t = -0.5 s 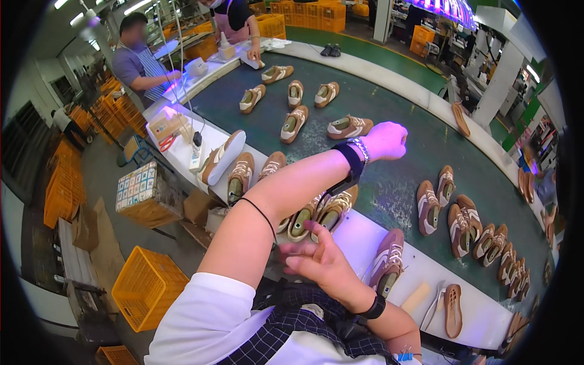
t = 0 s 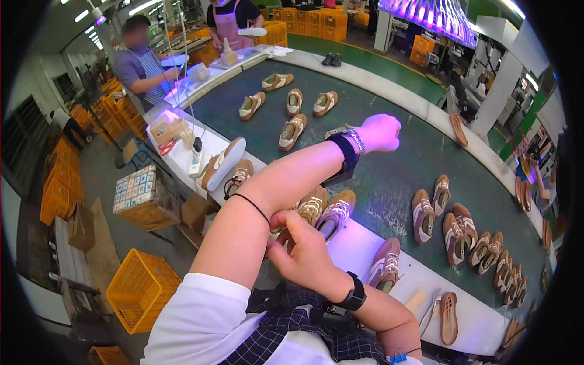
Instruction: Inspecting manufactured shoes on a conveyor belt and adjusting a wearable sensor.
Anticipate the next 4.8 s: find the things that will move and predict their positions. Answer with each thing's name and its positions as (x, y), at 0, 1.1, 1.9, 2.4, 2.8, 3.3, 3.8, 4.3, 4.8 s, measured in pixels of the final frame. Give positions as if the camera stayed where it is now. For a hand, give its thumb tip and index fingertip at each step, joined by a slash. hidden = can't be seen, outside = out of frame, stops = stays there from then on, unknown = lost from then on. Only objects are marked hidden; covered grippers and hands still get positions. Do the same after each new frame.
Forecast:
small blue binder clip: hidden hidden hidden (206, 262) (216, 271) (229, 283) (243, 294) (240, 315) hidden
left hand: (393, 139)/(392, 138) (349, 127)/(347, 125) (377, 28)/(377, 38) (410, 57)/(413, 64) (377, 65)/(376, 68) (372, 49)/(371, 48) (377, 32)/(378, 33) (406, 43)/(407, 47) (418, 40)/(419, 43)
right hand: (270, 241)/(274, 222) (247, 291)/(245, 277) (254, 268)/(239, 270) (212, 265)/(205, 269) (248, 311)/(236, 314) (206, 301)/(190, 296) (238, 283)/(233, 300) (241, 301)/(233, 309) (241, 317)/(232, 318)

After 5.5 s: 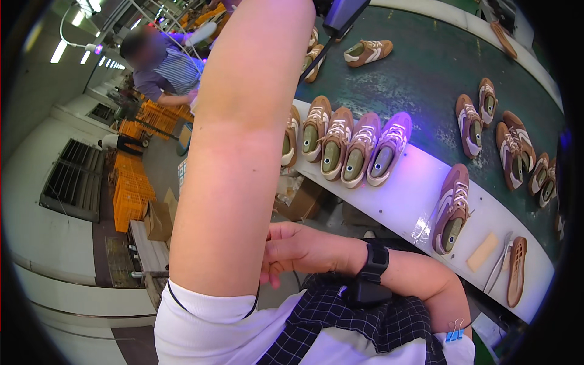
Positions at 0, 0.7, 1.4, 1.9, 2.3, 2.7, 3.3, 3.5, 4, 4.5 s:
small blue binder clip: hidden (323, 290) (287, 270) (278, 261) (270, 269) (275, 250) (285, 258) (289, 257) (289, 270) (284, 275)
left hand: outside outside outside outside outside outside/(391, 2) (404, 3)/(406, 9) (407, 4)/(409, 11) (415, 11)/(416, 17) (416, 16)/(416, 24)
right hand: (254, 250)/(244, 257) (330, 304)/(332, 285) (295, 261)/(283, 258) (289, 275)/(274, 245) (283, 268)/(266, 240) (291, 255)/(277, 234) (299, 255)/(290, 241) (302, 254)/(294, 241) (303, 269)/(293, 254) (300, 276)/(292, 259)

